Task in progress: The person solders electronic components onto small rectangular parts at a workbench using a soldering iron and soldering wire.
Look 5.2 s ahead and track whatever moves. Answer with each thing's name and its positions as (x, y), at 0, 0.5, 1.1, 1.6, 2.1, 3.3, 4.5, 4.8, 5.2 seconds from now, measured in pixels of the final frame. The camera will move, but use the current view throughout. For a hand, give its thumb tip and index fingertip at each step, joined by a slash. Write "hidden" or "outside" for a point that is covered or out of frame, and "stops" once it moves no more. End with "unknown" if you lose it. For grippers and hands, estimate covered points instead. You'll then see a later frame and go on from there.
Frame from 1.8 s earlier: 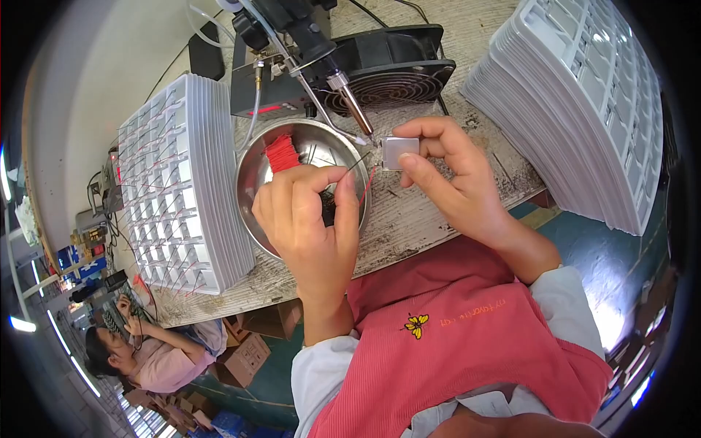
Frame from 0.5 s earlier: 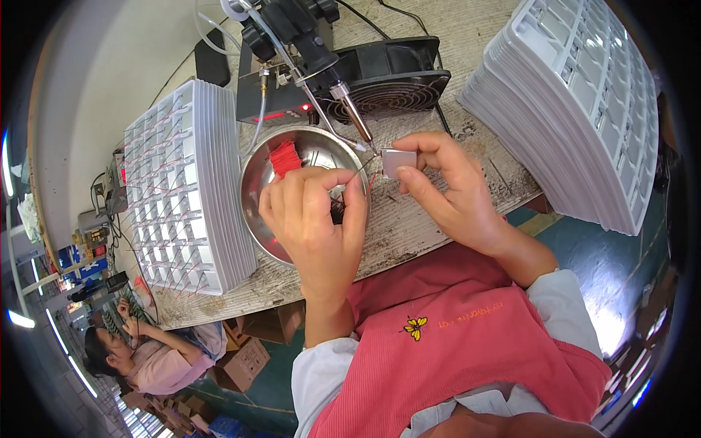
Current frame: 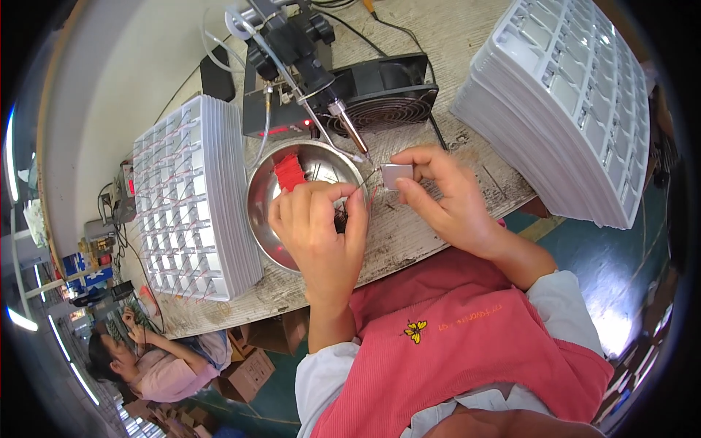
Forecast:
silver pouch battery: (396, 176) (498, 207) (532, 50) (527, 56) stops
silver pouch battery: hidden (539, 36) hidden hidden (542, 34) (475, 204) (393, 155) stops
short black wire: (369, 176) (420, 112) (494, 21) stops
short red wire: hidden hidden hidden hidden hidden (313, 213) (359, 175) (363, 169) (366, 167)
left hand: (359, 194)/(349, 192) (343, 222)/(334, 223) (325, 232)/(317, 236) (315, 233)/(308, 235) (290, 240)/(282, 235) (310, 224)/(306, 221) (356, 184)/(348, 180) (359, 180)/(351, 176) (364, 178)/(355, 174)
right hand: (399, 185)/(398, 161) (487, 208)/(493, 185) (526, 44)/(521, 29) (533, 47)/(535, 38) (532, 31)/(542, 33) (460, 221)/(472, 203) (391, 165)/(388, 142) stops

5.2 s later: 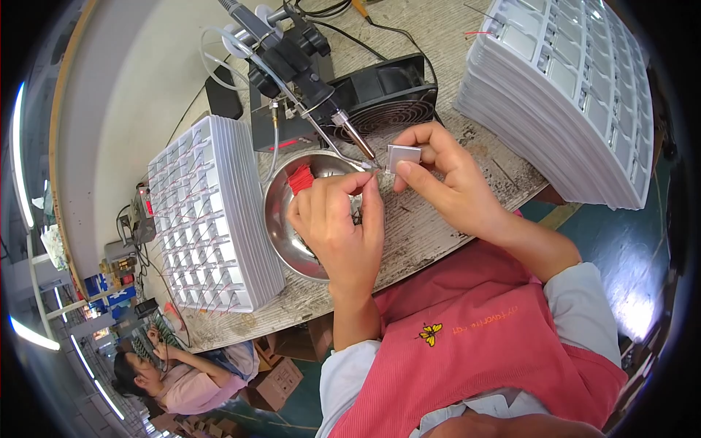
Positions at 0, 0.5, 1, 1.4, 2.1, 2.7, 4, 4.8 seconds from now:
silver pouch battery: (404, 159) (406, 162) (413, 163) (413, 166) (403, 172) (400, 173) (403, 175) (429, 188)
short red wire: (375, 172) (378, 175) (381, 182) (383, 186) (376, 191) hidden hidden (405, 206)
short black wire: hidden hidden hidden hidden (349, 199) (371, 171) (377, 168) hidden
left hand: (373, 183)/(365, 179) (377, 186)/(366, 182) (309, 229)/(296, 223) (331, 236)/(326, 233) (338, 210)/(334, 208) (369, 186)/(360, 180) (372, 182)/(362, 178) (346, 210)/(324, 198)
right hand: (401, 169)/(397, 150) (401, 172)/(397, 151) (409, 173)/(405, 153) (410, 175)/(406, 157) (402, 179)/(396, 158) (399, 183)/(393, 160) (402, 183)/(396, 163) (429, 192)/(427, 182)

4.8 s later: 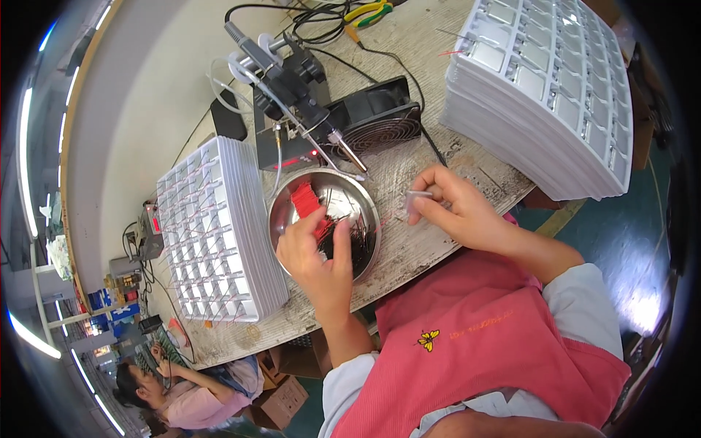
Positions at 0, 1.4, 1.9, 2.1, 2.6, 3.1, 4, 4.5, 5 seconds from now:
silver pouch battery: (419, 199) (493, 32) stops
silver pouch battery: (502, 13) (504, 10) (587, 29) (500, 248) (437, 209) (402, 171) (394, 175) stops
short red wire: (396, 216) (457, 24) stops
short red wire: hidden hidden hidden hidden (328, 229) (338, 209) (366, 186) stops
left hand: (344, 223)/(324, 212) (311, 250)/(294, 247) (322, 253)/(313, 244) (324, 242)/(314, 231) (321, 238)/(317, 237) (337, 217)/(329, 212) (363, 198)/(356, 191) (366, 195)/(357, 190) unknown
right hand: (418, 202)/(416, 193) (494, 18)/(503, 14) (568, 50)/(559, 40) (490, 260)/(502, 242) (431, 223)/(431, 204) (402, 183)/(394, 159) (392, 185)/(384, 159) stops

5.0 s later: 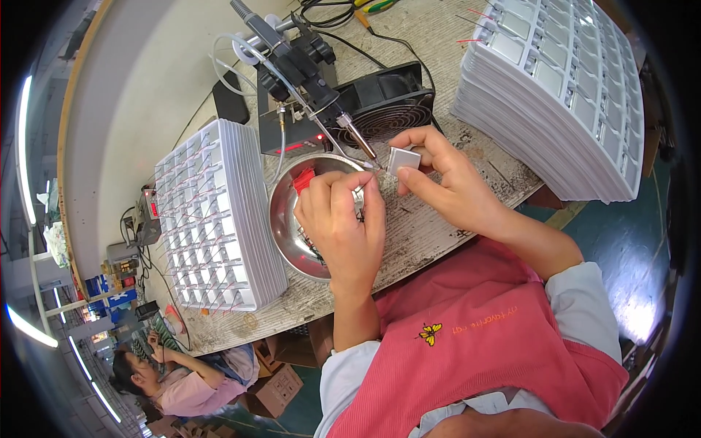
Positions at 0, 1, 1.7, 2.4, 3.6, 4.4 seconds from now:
silver pouch battery: (404, 162) (403, 164) (411, 168) (413, 173) (408, 176) (398, 176)
short red wire: (375, 173) (377, 174) (382, 183) (385, 188) (382, 192) hidden
short black wire: hidden hidden hidden hidden (329, 220) (371, 174)
right hand: (402, 175)/(395, 146) (402, 180)/(395, 149) (409, 180)/(403, 154) (412, 183)/(405, 158) (406, 186)/(398, 160) (398, 187)/(391, 162)

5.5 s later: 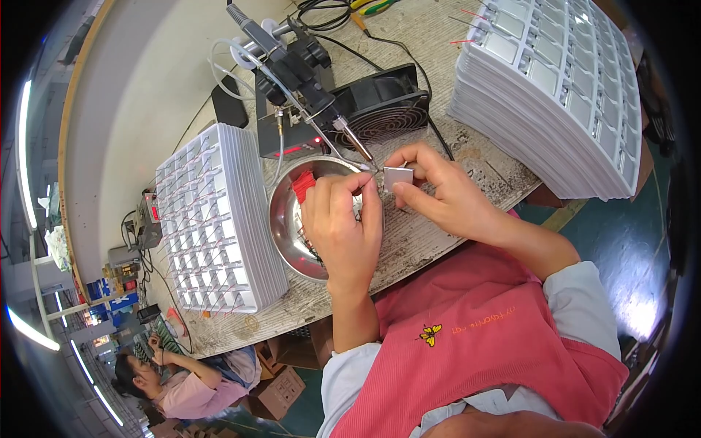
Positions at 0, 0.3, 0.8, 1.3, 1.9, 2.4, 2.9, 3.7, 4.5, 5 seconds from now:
silver pouch battery: (399, 180) (400, 182) (417, 168) (427, 194) (427, 191) (432, 193) (429, 193) (427, 192) (457, 202) hidden
left hand: (371, 185)/(363, 181) (372, 188)/(364, 182) (340, 205)/(322, 194) (323, 225)/(304, 211) (335, 227)/(310, 214) stops
right hand: (398, 190)/(393, 164) (398, 192)/(394, 168) (403, 185)/(399, 162) (405, 197)/(406, 177) (406, 199)/(406, 178) (409, 201)/(410, 179) (409, 201)/(410, 180) (408, 201)/(409, 178) (434, 210)/(430, 183) (593, 32)/(590, 7)

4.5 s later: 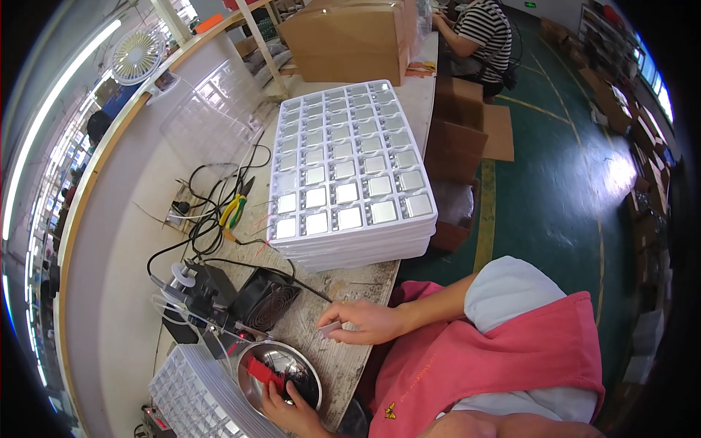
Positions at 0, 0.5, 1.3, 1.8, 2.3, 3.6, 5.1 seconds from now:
silver pouch battery: (330, 327) (272, 190) (284, 182) (280, 189) (280, 189) hidden hidden
silver pouch battery: (288, 161) (288, 161) (295, 153) (298, 149) (299, 135) (333, 325) (295, 321)
short red wire: hidden hidden hidden hidden hidden (282, 378) (282, 347)
left hand: (291, 382)/(272, 383) (291, 383)/(273, 382) (294, 383)/(273, 381) (291, 386)/(273, 384) (281, 393)/(271, 389) (279, 387)/(276, 387) (280, 362)/(273, 358)
right hand: (334, 337)/(320, 323) (307, 177)/(300, 156) (288, 177)/(289, 167) (295, 156)/(300, 147) (291, 138)/(295, 126) (329, 332)/(328, 323) (293, 326)/(290, 314)

